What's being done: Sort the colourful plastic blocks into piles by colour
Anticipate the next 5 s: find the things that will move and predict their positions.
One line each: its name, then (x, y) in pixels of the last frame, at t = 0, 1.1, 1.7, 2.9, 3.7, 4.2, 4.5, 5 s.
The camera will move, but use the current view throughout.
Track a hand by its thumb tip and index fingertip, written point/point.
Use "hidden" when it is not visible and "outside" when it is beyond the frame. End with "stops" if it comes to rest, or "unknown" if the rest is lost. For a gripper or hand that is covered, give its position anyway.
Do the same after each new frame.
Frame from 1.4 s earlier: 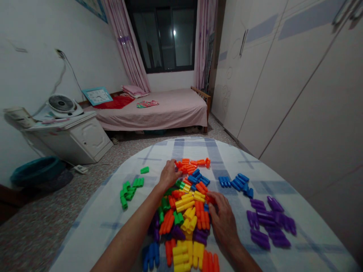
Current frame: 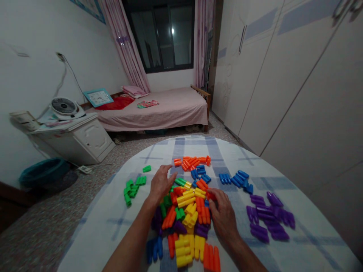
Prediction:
blue plastic block: (205, 178) (205, 178) (204, 180) (228, 182) (228, 182) (228, 182) (228, 182) hidden
blue plastic block: (195, 175) (195, 175) (195, 175) (195, 175) (195, 175) (195, 175) (195, 174) (208, 168)
left hand: (175, 172)/(173, 166) (151, 187)/(156, 186) (155, 186)/(159, 186) stops
right hand: (212, 200)/(207, 193) (204, 194)/(201, 183) (209, 182)/(200, 171) (243, 171)/(243, 164) (267, 189)/(265, 185) (232, 193)/(229, 184) (196, 185)/(191, 175) (208, 175)/(207, 173)

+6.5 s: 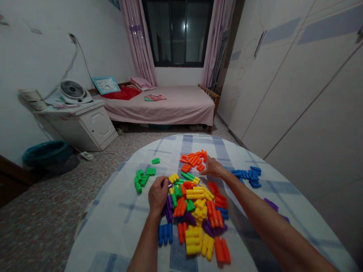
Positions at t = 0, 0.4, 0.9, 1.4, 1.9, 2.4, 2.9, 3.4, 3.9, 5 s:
orange plastic block: (214, 188) (214, 188) (214, 188) (214, 188) (216, 189) (210, 170) (205, 163) stops
long orange block: (214, 215) (214, 215) (214, 215) (214, 215) (214, 215) (214, 215) (214, 215) (214, 215) (214, 215) (209, 204)
right hand: (201, 173)/(205, 157) (195, 164)/(195, 155) (190, 164)/(187, 163) (204, 158)/(203, 151) (220, 200)/(210, 185) (210, 175)/(206, 167) (207, 167)/(207, 162) (225, 188)/(220, 181) (222, 206)/(218, 201) (211, 209)/(206, 194)

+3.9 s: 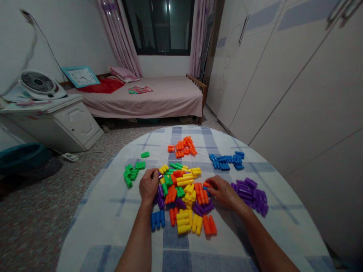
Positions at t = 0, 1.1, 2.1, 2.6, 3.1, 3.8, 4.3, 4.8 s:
long orange block: (201, 194) (198, 188) (191, 151) (190, 156) stops
small blue block: hidden hidden (208, 191) (207, 189) (219, 184) hidden hidden (238, 166)
single orange peg block: hidden hidden hidden (205, 155) (205, 155) (205, 155) (200, 151) (194, 153)
right hand: (209, 189)/(206, 185) (200, 193)/(194, 180) (192, 153)/(191, 146) (207, 190)/(202, 184) (219, 186)/(213, 184) (210, 165)/(204, 162) (202, 152)/(201, 154) (197, 157)/(195, 152)

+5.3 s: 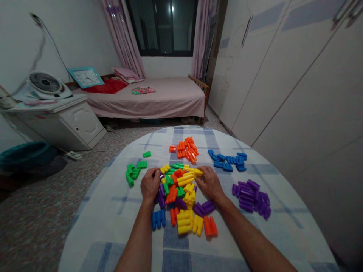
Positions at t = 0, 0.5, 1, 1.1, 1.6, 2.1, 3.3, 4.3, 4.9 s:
long yellow block: (186, 179) (186, 179) (192, 178) (193, 178) (189, 178) (183, 178) (145, 228) stops
bunch of green blocks: (134, 172) (134, 172) (134, 172) (134, 172) (134, 172) (134, 172) (146, 157) (148, 160) (148, 160)
left hand: (158, 171)/(161, 170) (159, 172)/(162, 170) (191, 181)/(193, 175) (193, 181)/(195, 177) (202, 176)/(205, 174) (180, 178)/(181, 171) (151, 164)/(143, 154) (181, 168)/(181, 166) (162, 175)/(163, 169)
right hand: (198, 178)/(197, 170) (199, 178)/(196, 168) (216, 184)/(211, 176) (215, 184)/(210, 177) stops

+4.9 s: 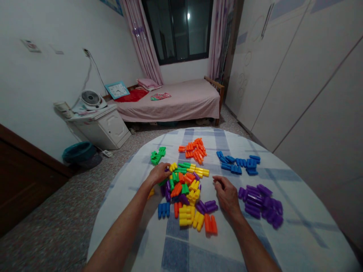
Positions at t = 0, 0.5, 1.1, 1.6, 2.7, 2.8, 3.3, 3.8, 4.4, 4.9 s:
yellow plastic block: (203, 172) (203, 172) (207, 171) (209, 166) (148, 182) (142, 184) stops
small yellow block: (193, 167) (193, 167) (193, 167) (193, 167) (193, 167) (193, 167) (195, 167) (198, 168) (200, 173) (145, 171)
green plastic block: (185, 165) (185, 165) (185, 165) (185, 165) (185, 165) (185, 165) (194, 170) (205, 175) (211, 181) (209, 183)
left hand: (170, 172)/(171, 167) (176, 169)/(178, 165) (203, 172)/(205, 170) (209, 171)/(214, 167) (160, 172)/(163, 165) (174, 169)/(179, 163) (193, 171)/(198, 166) (202, 173)/(200, 163) (202, 176)/(199, 168) (147, 174)/(148, 163)
right hand: (218, 182)/(213, 179) (218, 182)/(213, 178) (218, 182)/(213, 178) (217, 182)/(212, 178) (217, 182)/(213, 179) (217, 182)/(213, 179) (217, 182)/(213, 179) (209, 184)/(210, 173) (212, 184)/(210, 185) (212, 186)/(210, 183)

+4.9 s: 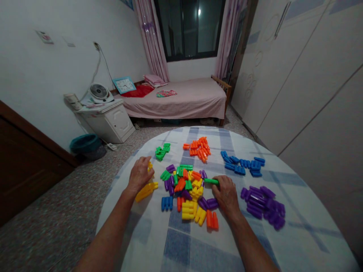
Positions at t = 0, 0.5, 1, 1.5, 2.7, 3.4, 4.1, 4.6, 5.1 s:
wide yellow block: (189, 211) (189, 211) (189, 211) (189, 211) (195, 215) (191, 215) (144, 177) (139, 185) (139, 185)
yellow two-peg block: (200, 216) (200, 216) (200, 216) (200, 216) (200, 216) (200, 216) (200, 216) (206, 218) (202, 185)
left hand: (152, 168)/(153, 158) (152, 168)/(154, 167) (173, 172)/(175, 168) (171, 174)/(175, 170) (196, 221)/(195, 209) (192, 217)/(195, 208) (145, 177)/(145, 172) (207, 227)/(208, 216) (202, 199)/(208, 191)

